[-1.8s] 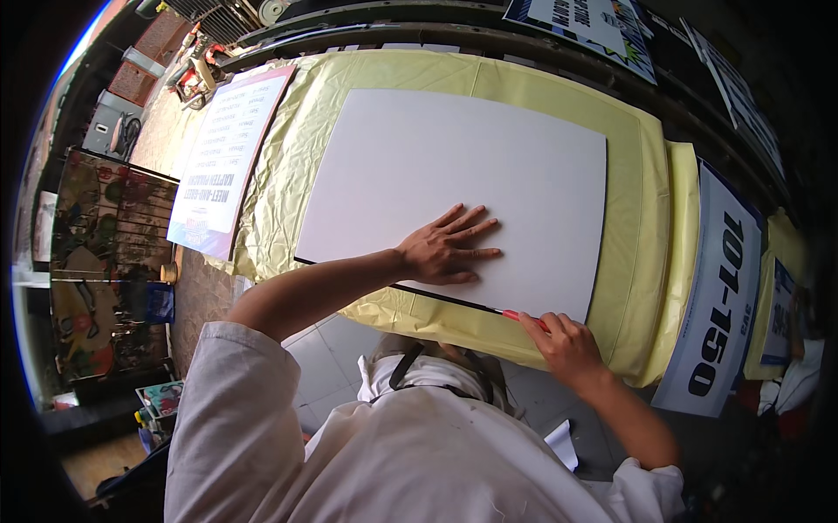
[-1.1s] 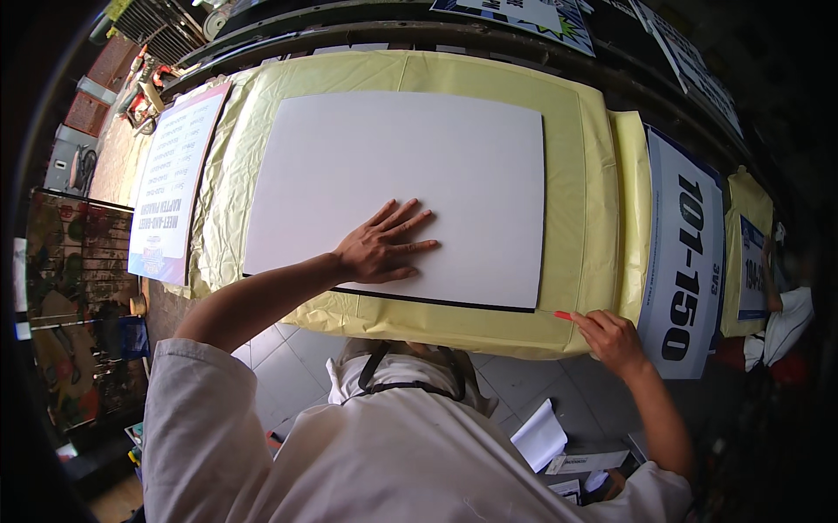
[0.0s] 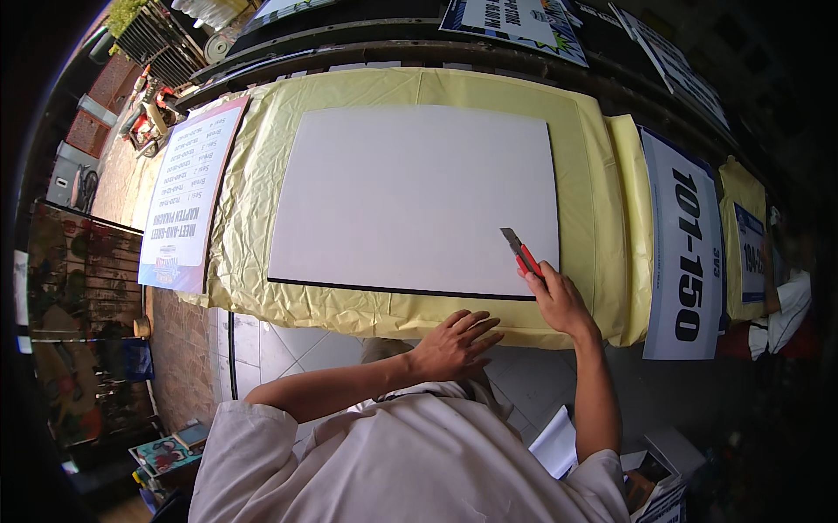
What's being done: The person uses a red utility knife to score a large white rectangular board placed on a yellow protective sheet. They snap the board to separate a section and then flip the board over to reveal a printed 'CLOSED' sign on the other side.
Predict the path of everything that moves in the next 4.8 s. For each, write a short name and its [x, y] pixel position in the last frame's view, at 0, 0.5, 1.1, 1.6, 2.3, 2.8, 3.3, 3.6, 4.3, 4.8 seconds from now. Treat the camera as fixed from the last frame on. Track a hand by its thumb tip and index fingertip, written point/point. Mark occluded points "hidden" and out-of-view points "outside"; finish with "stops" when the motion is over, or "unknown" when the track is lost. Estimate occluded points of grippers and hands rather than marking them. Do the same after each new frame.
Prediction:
red utility knife: [524, 256] [525, 249] [525, 248] [523, 248] [423, 308] [328, 346] [253, 326] [243, 317] [247, 298] [244, 293]
left hand: [488, 357]/[501, 331] [534, 359]/[544, 314] [534, 377]/[544, 331] [531, 383]/[549, 350] [354, 246]/[366, 223] [361, 286]/[401, 272] [368, 281]/[405, 270] [370, 282]/[408, 271] unknown
right hand: [529, 274]/[536, 282] [531, 262]/[535, 271] [529, 260]/[535, 270] [526, 265]/[537, 272] [448, 334]/[415, 286] [329, 363]/[319, 323] [260, 325]/[262, 312] [257, 316]/[258, 311] [263, 302]/[264, 294] [261, 292]/[261, 294]

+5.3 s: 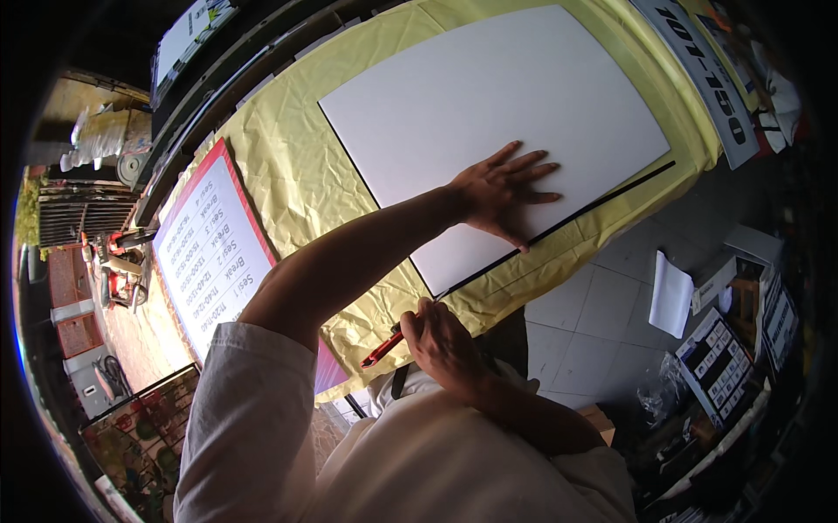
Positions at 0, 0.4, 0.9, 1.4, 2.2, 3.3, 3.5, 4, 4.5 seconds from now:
red utility knife: [389, 343] [366, 358] [463, 380] [436, 349] [444, 359] [504, 401] [494, 428] [648, 444] hidden
thin black and white offcut strip: [559, 225] [559, 225] [559, 225] [559, 225] [560, 223] [591, 220] [609, 253] [522, 350] [592, 270]
right hand: [422, 325]/[423, 328] [393, 341]/[400, 337] [472, 358]/[473, 333] [462, 329]/[438, 298] [472, 338]/[448, 308] [504, 365]/[514, 361] [496, 391]/[504, 389] [581, 391]/[698, 338] unknown

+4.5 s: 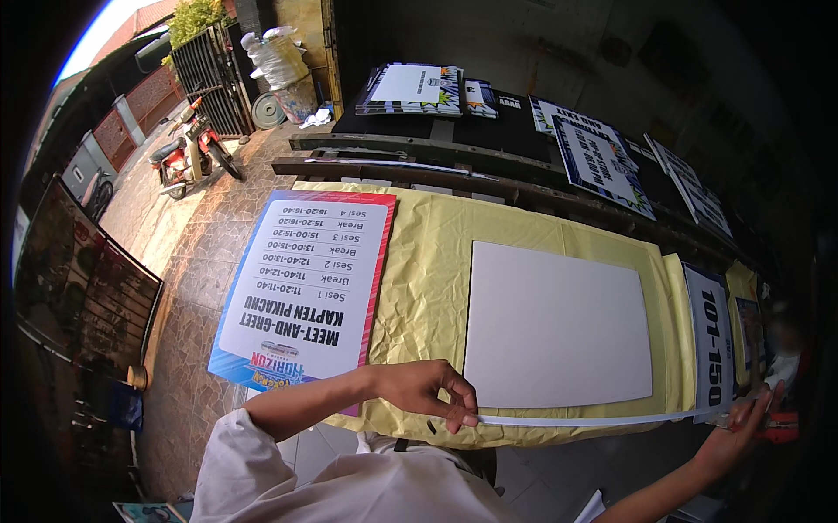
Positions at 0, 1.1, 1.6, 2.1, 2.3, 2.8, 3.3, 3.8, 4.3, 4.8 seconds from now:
red utility knife: [775, 426] [597, 201] [514, 168] [515, 174] [536, 181] [579, 302] [523, 309] [464, 351] stops
thin black and white offcut strip: [576, 422] [421, 167] [395, 167] [399, 170] [401, 167] [401, 167] hidden hidden hidden hidden
left hand: [470, 426]/[471, 426] [284, 151]/[289, 157] [307, 158]/[304, 161] [303, 163]/[286, 166] [292, 162]/[277, 167] [460, 359]/[461, 349] [550, 381]/[546, 367] [540, 359]/[526, 334] stops
right hand: [768, 393]/[776, 379] [574, 198]/[574, 201] [496, 178]/[502, 180] [502, 182]/[515, 183] [520, 186]/[529, 195] [582, 294]/[577, 287] [519, 320]/[512, 299] [457, 366]/[460, 356] stops

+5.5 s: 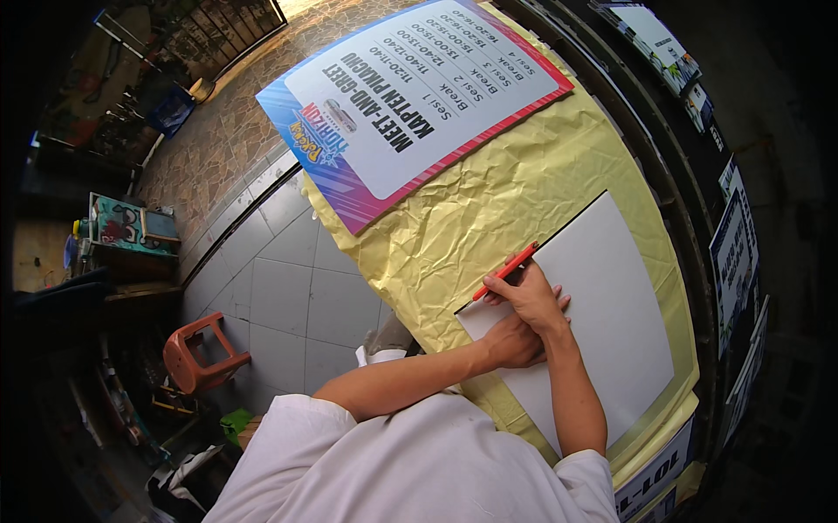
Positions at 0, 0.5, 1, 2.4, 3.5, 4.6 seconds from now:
red utility knife: [504, 272] [504, 271] [505, 272] [514, 262] [555, 230] [592, 199]
right hand: [487, 277]/[495, 273] [485, 278]/[493, 273] [484, 279]/[493, 271] [496, 267]/[507, 262] [540, 233]/[545, 232] [582, 200]/[586, 202]

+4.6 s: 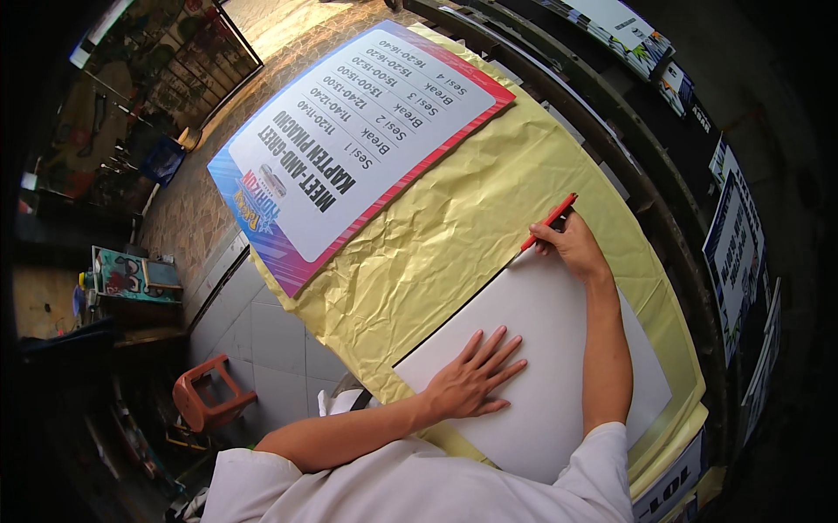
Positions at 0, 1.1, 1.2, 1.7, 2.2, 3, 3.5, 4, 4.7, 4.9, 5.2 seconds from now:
red utility knife: [546, 224] [572, 201] [573, 200] [577, 193] [589, 183] [647, 190] [683, 367] [634, 241] [600, 194] stops
right hand: [533, 226]/[540, 227] [561, 202]/[564, 201] [561, 201]/[564, 201] [567, 192]/[570, 192] [577, 182]/[584, 185] [651, 181]/[646, 185] [705, 369]/[697, 352] [642, 220]/[648, 215] [596, 181]/[604, 176] stops

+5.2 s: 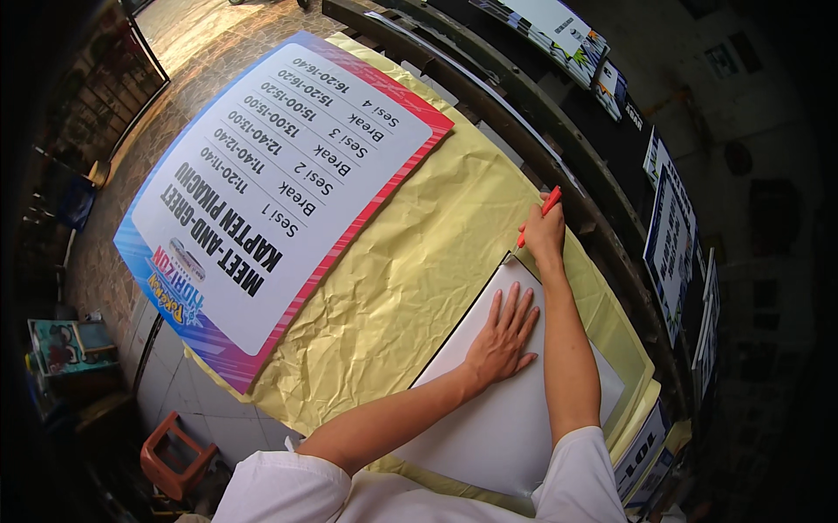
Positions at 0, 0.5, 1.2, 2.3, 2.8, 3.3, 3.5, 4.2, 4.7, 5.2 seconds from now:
red utility knife: [541, 214] [541, 208] [553, 201] [470, 486] [432, 426] [474, 308] [489, 282] [493, 277] [483, 290] [453, 333]
right hand: [535, 205]/[541, 196] [537, 198]/[543, 189] [552, 189]/[554, 185] [483, 519]/[474, 507] [410, 449]/[446, 430] [455, 318]/[489, 307] [462, 302]/[495, 286] [464, 303]/[502, 282] [456, 320]/[491, 298] [423, 364]/[459, 341]

